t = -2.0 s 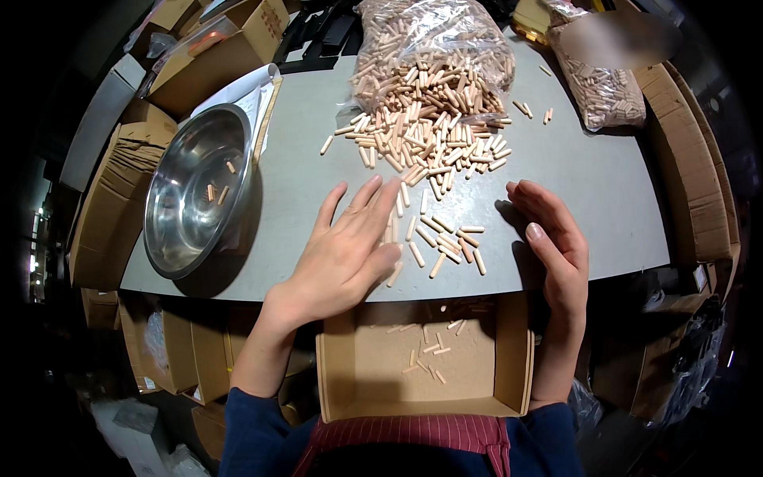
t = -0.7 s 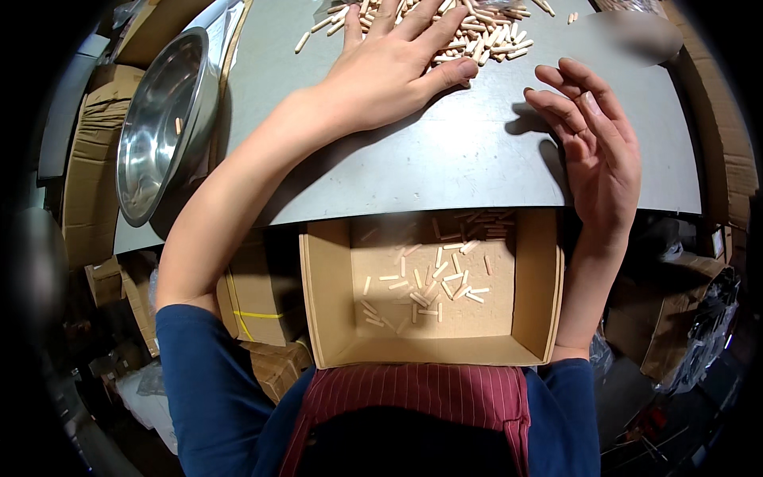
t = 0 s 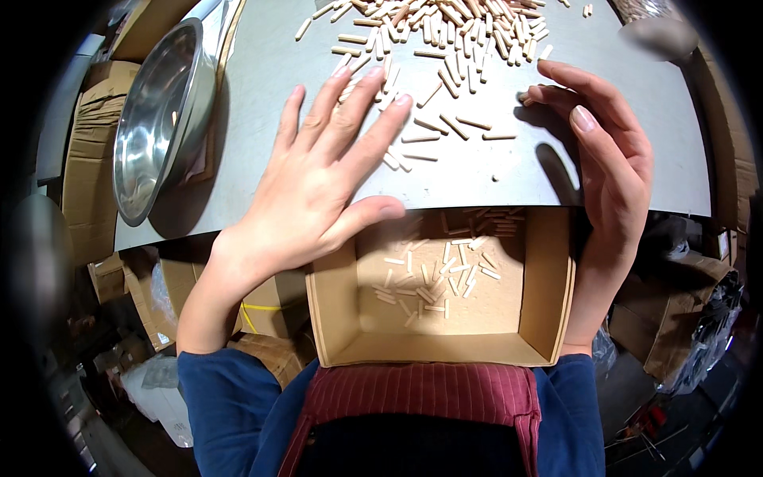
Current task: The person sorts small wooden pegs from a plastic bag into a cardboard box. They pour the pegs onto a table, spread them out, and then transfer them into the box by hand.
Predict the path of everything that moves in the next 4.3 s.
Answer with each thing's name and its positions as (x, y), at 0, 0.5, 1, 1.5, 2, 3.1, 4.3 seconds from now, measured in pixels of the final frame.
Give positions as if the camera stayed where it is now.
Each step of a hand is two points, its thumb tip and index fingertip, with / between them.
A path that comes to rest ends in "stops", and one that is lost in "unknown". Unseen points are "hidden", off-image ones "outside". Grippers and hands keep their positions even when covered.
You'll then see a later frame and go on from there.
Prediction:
small wooden peg: hidden hidden (379, 122) (379, 122) (379, 122) (397, 130) (161, 148)
bunch of wooden pegs: (399, 113) (444, 123) (445, 117) (445, 117) (445, 117) (445, 117) (442, 144)
left hand: (401, 207)/(402, 102) (463, 195)/(464, 74) (336, 183)/(339, 145) (406, 166)/(357, 78) (366, 97)/(359, 84) (369, 122)/(363, 112) (393, 179)/(354, 81)
right hand: (579, 115)/(554, 67) (567, 121)/(561, 73) (607, 142)/(612, 102) (577, 129)/(581, 80) (564, 133)/(557, 91) (540, 146)/(526, 104) (564, 130)/(544, 85)

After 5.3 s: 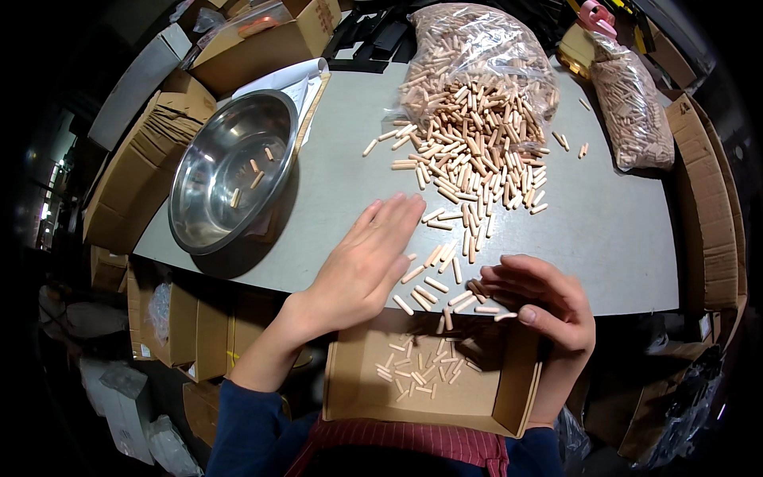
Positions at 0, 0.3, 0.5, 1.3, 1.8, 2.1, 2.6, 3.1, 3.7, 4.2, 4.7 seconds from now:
small wooden peg: hidden (445, 252) (440, 253) (261, 163) (261, 163) (261, 163) (261, 163) hidden hidden hidden hidden
small wooden peg: hidden hidden hidden hidden hidden (481, 248) (484, 244) (275, 152) stops
bunch of wooden pegs: (447, 286) (449, 281) (449, 281) (451, 267) (469, 276) (479, 277) (479, 277) (479, 277) (446, 348) (434, 363) (434, 363)
bunch of wooden pegs: hidden hidden hidden hidden hidden hidden hidden (463, 178) (463, 178) (470, 178) (452, 229)
left hand: (402, 260)/(418, 202) (429, 263)/(447, 228) (436, 262)/(443, 238) (423, 260)/(440, 207) (449, 276)/(474, 248) (475, 251)/(480, 237) (474, 247)/(480, 241) (334, 221)/(362, 196) (414, 345)/(453, 308) (507, 228)/(504, 158) (449, 329)/(466, 243)
right hand: (530, 309)/(506, 259) (530, 287)/(512, 257) (530, 287)/(513, 256) (488, 279)/(485, 232) (527, 265)/(517, 249) (538, 258)/(531, 242) (533, 256)/(531, 231) (533, 272)/(511, 236) (520, 310)/(492, 279) (548, 249)/(546, 222) (502, 274)/(502, 227)

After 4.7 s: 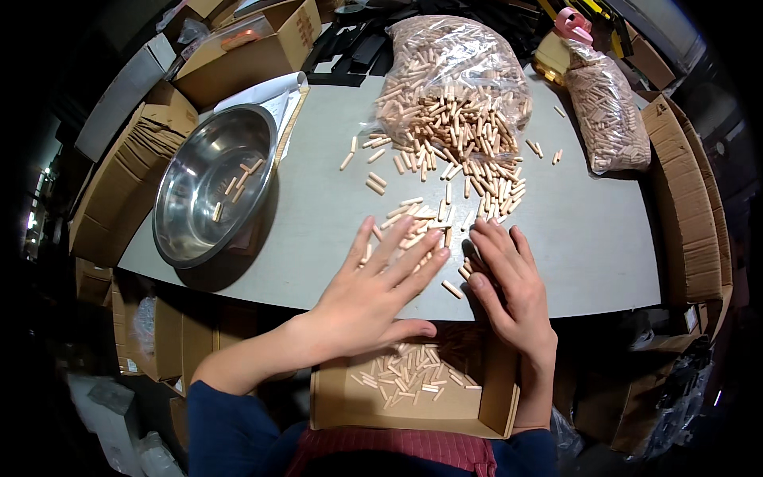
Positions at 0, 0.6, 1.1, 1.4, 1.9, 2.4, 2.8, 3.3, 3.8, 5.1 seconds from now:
bunch of wooden pegs: (427, 238) (417, 237) (428, 241) (437, 250) (428, 254) stops
left hand: (429, 335)/(441, 252) (421, 303)/(413, 207) (417, 313)/(409, 216) (441, 319)/(463, 240) (304, 232)/(311, 197) (331, 254)/(344, 209) (336, 256)/(351, 212) (355, 286)/(369, 262) (398, 308)/(421, 299) (329, 241)/(341, 209)
right hand: (478, 279)/(476, 235) (539, 264)/(526, 248) (525, 264)/(519, 241) (502, 264)/(502, 231) (521, 265)/(515, 237) (525, 268)/(517, 240) (522, 274)/(513, 244) (517, 270)/(511, 245) (514, 269)/(508, 245) (524, 286)/(514, 240)

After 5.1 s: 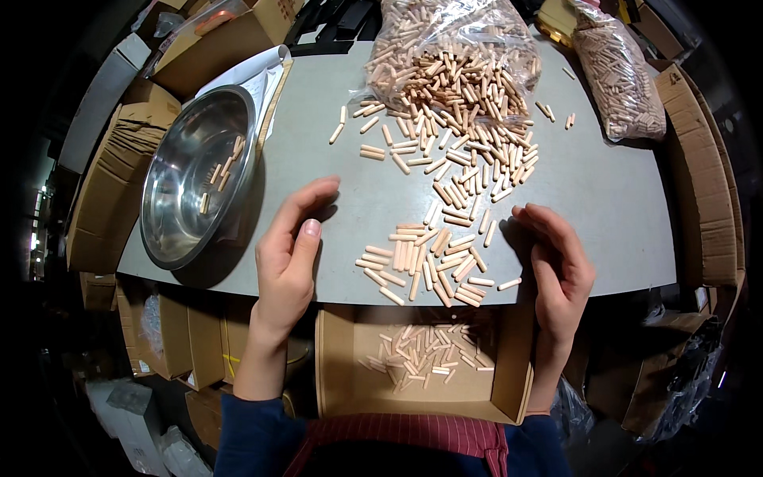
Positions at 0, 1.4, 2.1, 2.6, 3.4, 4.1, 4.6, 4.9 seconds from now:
bunch of wooden pegs: (465, 161) (456, 160) (428, 233) (430, 229) (423, 228) (413, 228) (429, 229) (440, 237)
left hand: (322, 224)/(333, 187) (432, 232)/(404, 128) (421, 308)/(409, 209) (437, 297)/(402, 184) (422, 292)/(400, 187) (364, 302)/(311, 191) (390, 340)/(380, 222) (382, 403)/(411, 291)
right hand: (540, 263)/(529, 213) (496, 201)/(528, 138) (434, 293)/(434, 207) (536, 156)/(557, 113) (438, 281)/(444, 185) (564, 233)/(589, 181) (548, 238)/(569, 198) unknown

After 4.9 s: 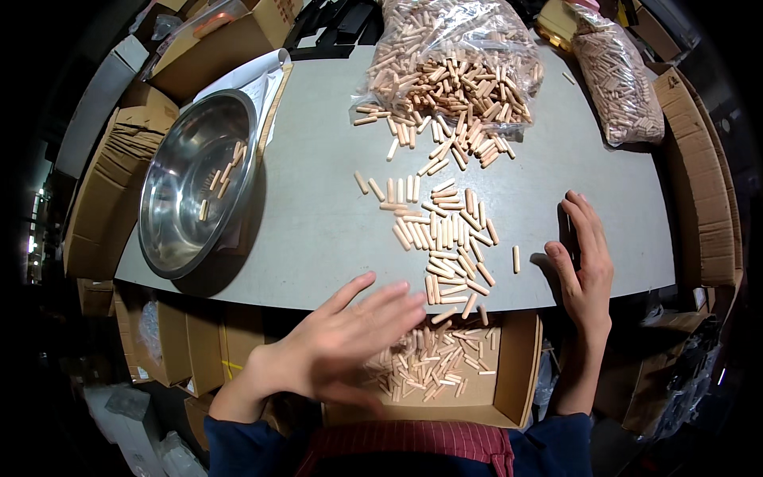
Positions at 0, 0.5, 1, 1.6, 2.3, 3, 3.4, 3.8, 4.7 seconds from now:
bunch of wooden pegs: (444, 244) (447, 245) (446, 243) (447, 243) (454, 238) (424, 358) stops
bunch of wooden pegs: hidden hidden hidden hidden (451, 107) (447, 100) (450, 111) (456, 158) (431, 182)
left hand: (388, 409)/(416, 299) (414, 364)/(439, 272) (384, 288)/(368, 168) (368, 182)/(396, 152) (486, 193)/(509, 200) (476, 147)/(476, 98) (493, 140)/(492, 102) (472, 211)/(475, 150) (435, 250)/(386, 162)

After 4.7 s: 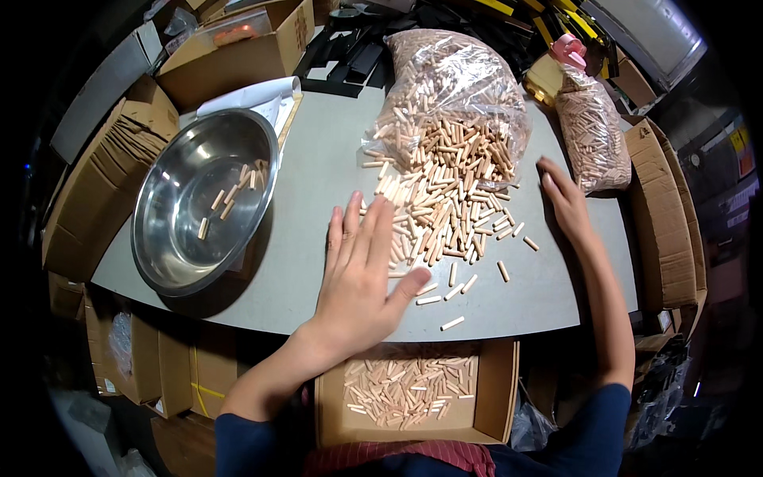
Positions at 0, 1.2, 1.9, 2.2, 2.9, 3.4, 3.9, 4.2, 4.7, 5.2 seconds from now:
small wooden peg: hidden (469, 237) (193, 244) stops
small wooden peg: hidden hidden hidden (420, 234) (428, 208) (212, 190) stops
bunch of wooden pegs: (435, 227) (425, 223) (425, 223) (425, 223) (425, 223) (418, 230) (443, 236) (447, 244) (441, 256) (461, 258)
left hand: (431, 286)/(394, 204) (391, 257)/(396, 222) (380, 254)/(380, 202) (378, 256)/(388, 219) (375, 248)/(372, 201) (335, 242)/(344, 201) (426, 286)/(395, 217) (427, 306)/(402, 228) (431, 318)/(426, 245) (421, 237)/(421, 215)
right hand: (545, 179)/(541, 164) (479, 236)/(483, 235) (422, 223)/(415, 177) (436, 261)/(423, 237) (425, 227)/(411, 202) (388, 268)/(396, 186) (421, 358)/(439, 276) (423, 349)/(443, 266) (438, 334)/(459, 252) (526, 262)/(528, 240)

